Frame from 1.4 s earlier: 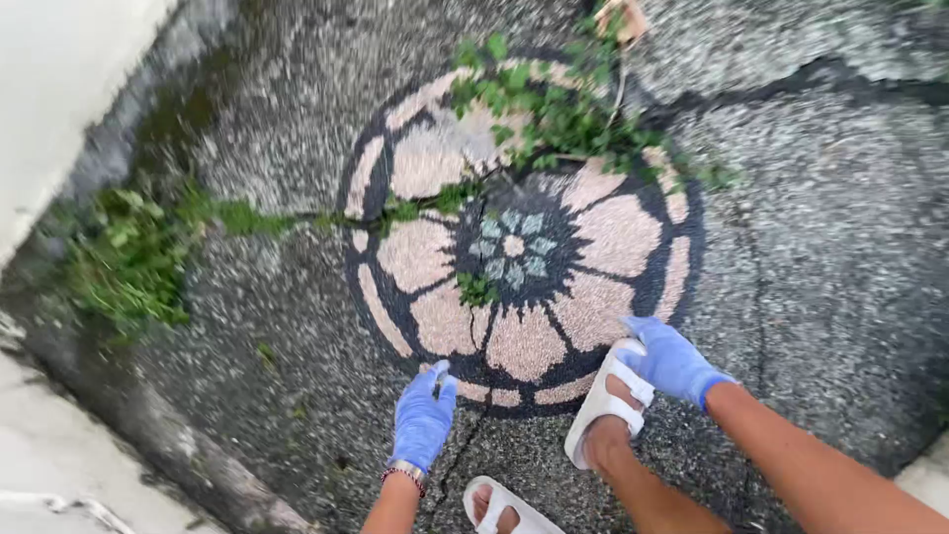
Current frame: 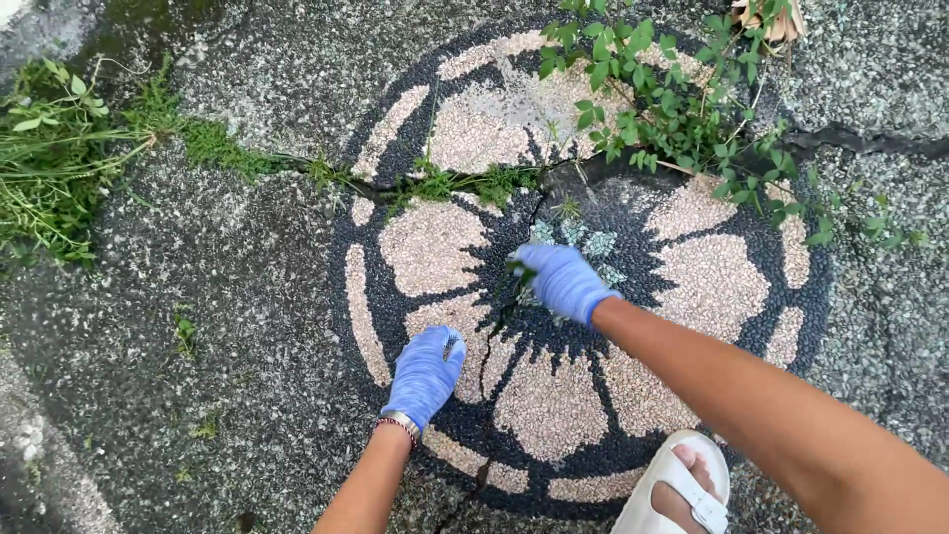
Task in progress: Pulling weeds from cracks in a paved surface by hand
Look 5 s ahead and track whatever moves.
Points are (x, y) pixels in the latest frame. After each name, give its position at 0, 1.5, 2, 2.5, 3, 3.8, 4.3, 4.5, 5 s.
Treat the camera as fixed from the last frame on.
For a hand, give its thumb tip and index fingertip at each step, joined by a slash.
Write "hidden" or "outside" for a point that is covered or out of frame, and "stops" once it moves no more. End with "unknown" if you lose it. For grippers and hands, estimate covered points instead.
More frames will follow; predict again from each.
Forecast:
small broadleaf weed tuft: (519, 271) hidden hidden hidden (567, 139) (671, 244) stops
left hand: (460, 346)/(458, 341) (517, 238)/(485, 201) (519, 237)/(485, 199) (515, 239)/(484, 203) (512, 233)/(480, 198) (517, 234)/(483, 196) (518, 230)/(483, 194) (518, 230)/(485, 195) (519, 234)/(489, 204)
right hand: (522, 271)/(510, 259) (540, 159)/(539, 146) (550, 168)/(536, 135) (536, 154)/(545, 127) (554, 136)/(565, 145) (643, 226)/(679, 200) (546, 153)/(541, 151) (545, 143)/(544, 152) (587, 194)/(577, 157)

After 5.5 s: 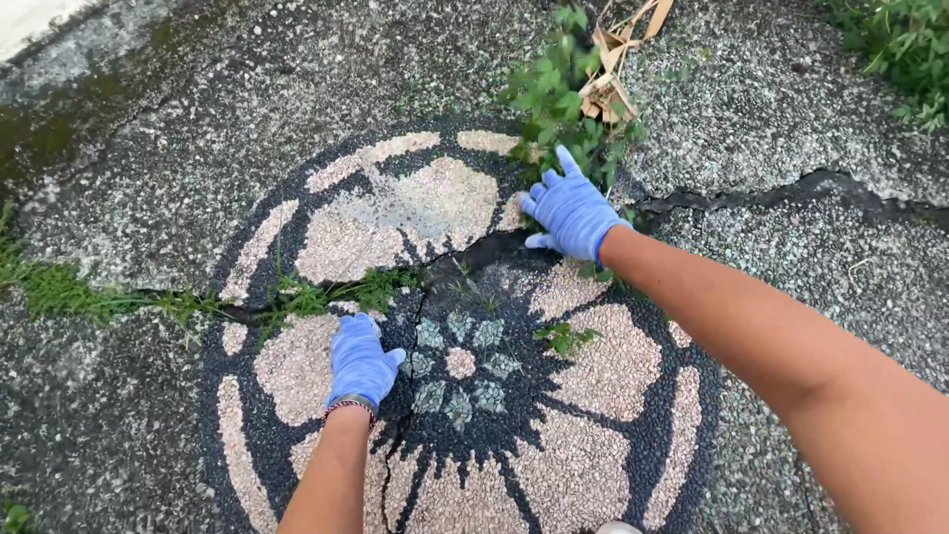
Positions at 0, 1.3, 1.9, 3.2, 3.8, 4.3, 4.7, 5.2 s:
leafy vine weed: (571, 126) (640, 299) (661, 338) stops
dried tan palm leaf: (611, 71) (676, 108) (703, 130) stops
short fine-leaved weed clump: hidden (574, 216) (574, 216) (556, 207) (577, 205) (587, 204) stops
left hand: (398, 351)/(366, 325) (406, 338)/(372, 306) (401, 345)/(368, 309) (473, 294)/(459, 292) (467, 291)/(453, 289) (461, 300)/(447, 297) (472, 302)/(458, 300) (463, 304)/(448, 301)
right hand: (529, 245)/(528, 201) (555, 248)/(557, 247) (598, 240)/(628, 242) (540, 219)/(544, 191) (563, 201)/(571, 186) (588, 189)/(592, 182) (562, 223)/(577, 188) (585, 208)/(595, 190)

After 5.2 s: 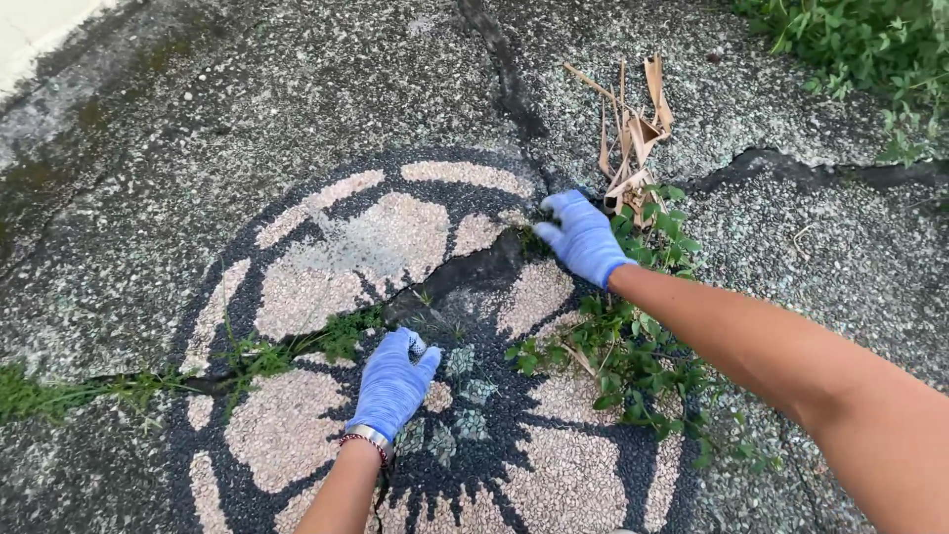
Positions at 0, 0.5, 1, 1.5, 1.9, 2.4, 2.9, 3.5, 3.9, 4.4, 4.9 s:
short fine-leaved weed clump: (534, 240) (534, 240) (529, 242) (544, 237) (541, 241) (537, 237) (566, 263) hidden hidden hidden hidden
left hand: (435, 353)/(420, 351) (433, 347)/(419, 349) (436, 349)/(421, 351) (433, 351)/(418, 353) (432, 349)/(416, 352) (433, 350)/(418, 355) (429, 350)/(416, 354) (421, 348)/(407, 353) (427, 352)/(413, 357) (412, 366)/(400, 366) (388, 378)/(378, 380)
right hand: (539, 231)/(545, 212) (571, 199)/(573, 193) (525, 231)/(530, 222) (548, 223)/(560, 207) (537, 229)/(548, 225) (526, 230)/(546, 223) (557, 258)/(571, 252) (550, 209)/(554, 204) (539, 228)/(544, 221) (459, 284)/(463, 251) (443, 296)/(445, 288)

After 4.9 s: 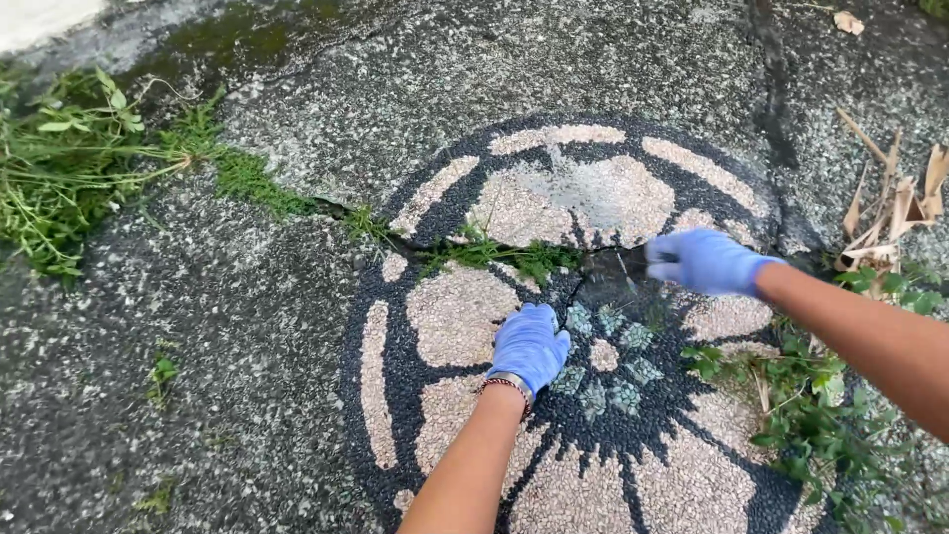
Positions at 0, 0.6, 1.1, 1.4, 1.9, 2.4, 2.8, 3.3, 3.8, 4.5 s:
left hand: (568, 332)/(550, 331) (572, 337)/(553, 328) (579, 337)/(555, 329) (588, 333)/(559, 319) (640, 358)/(633, 357) (526, 335)/(518, 337) (431, 304)/(426, 294) (454, 333)/(445, 322) (459, 311)/(452, 303) (453, 293)/(449, 283)
right hand: (656, 285)/(656, 279) (583, 261)/(605, 254) (681, 268)/(685, 270) (690, 306)/(707, 268) (536, 283)/(523, 261) (585, 252)/(586, 245) (572, 267)/(548, 255) (534, 256)/(543, 251) (670, 275)/(673, 266) (559, 253)/(549, 260)

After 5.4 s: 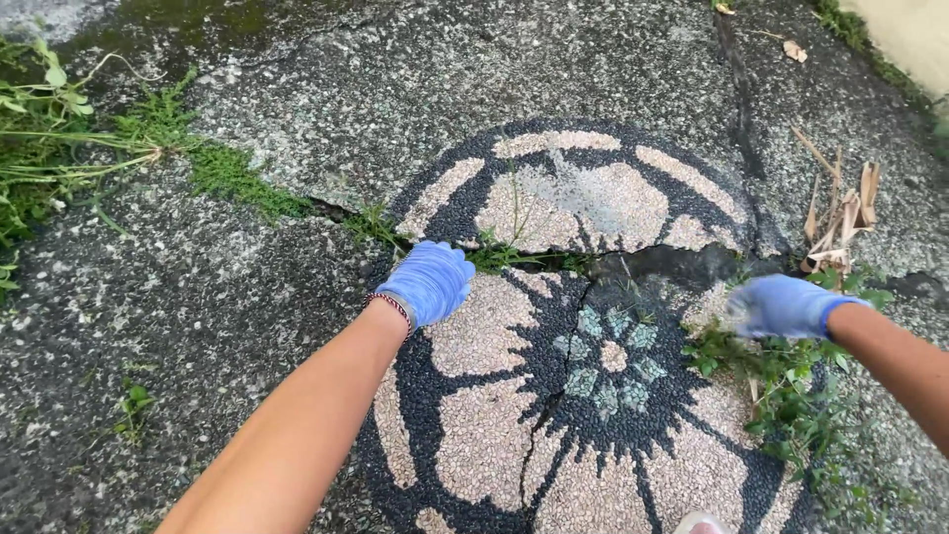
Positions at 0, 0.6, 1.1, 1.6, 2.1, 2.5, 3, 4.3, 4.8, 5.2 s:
right hand: (732, 327)/(729, 323) (559, 276)/(555, 266) (586, 260)/(566, 261) (580, 259)/(580, 259) (592, 259)/(579, 252) (574, 266)/(578, 262) (592, 265)/(583, 261) (568, 256)/(574, 250) (607, 244)/(615, 238) (585, 254)/(605, 250)

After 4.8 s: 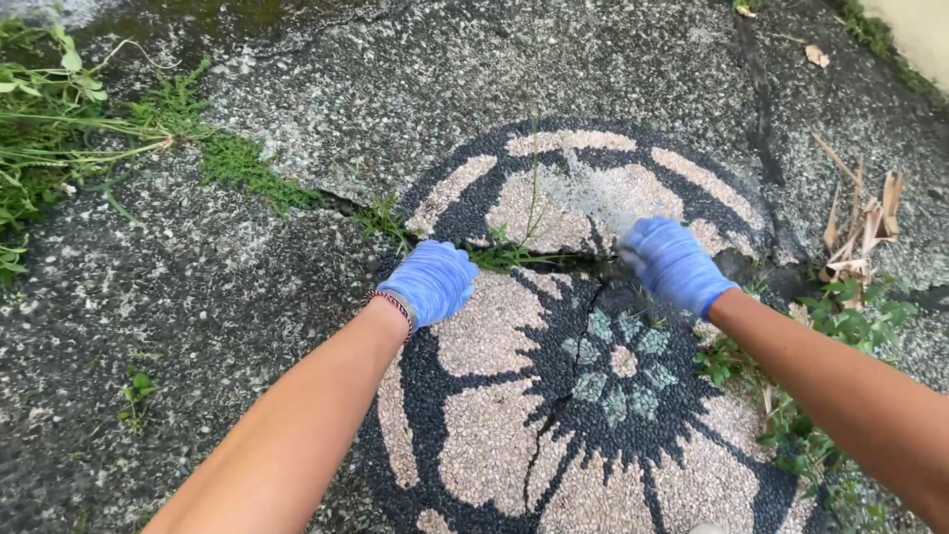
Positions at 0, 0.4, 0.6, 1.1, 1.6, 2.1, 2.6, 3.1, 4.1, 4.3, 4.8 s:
grassy weed with thin stalk: (509, 254) (509, 254) (509, 254) (509, 254) (509, 254) (501, 257) (537, 232) (771, 363) hidden hidden hidden
left hand: (470, 291)/(462, 281) (471, 290)/(463, 280) (471, 290)/(463, 280) (466, 292)/(460, 286) (433, 294)/(443, 277) (426, 326)/(421, 296) (446, 337)/(438, 319) (461, 319)/(445, 303) (450, 350)/(410, 317) (449, 350)/(410, 318) (467, 268)/(438, 267)
right hand: (620, 254)/(628, 248) (597, 263)/(618, 259) (597, 261)/(603, 266) (756, 325)/(783, 299) (527, 309)/(500, 298) (520, 269)/(525, 265) (550, 230)/(556, 239) (769, 331)/(792, 343) (491, 244)/(473, 252) (504, 218)/(486, 218) (707, 284)/(695, 289)

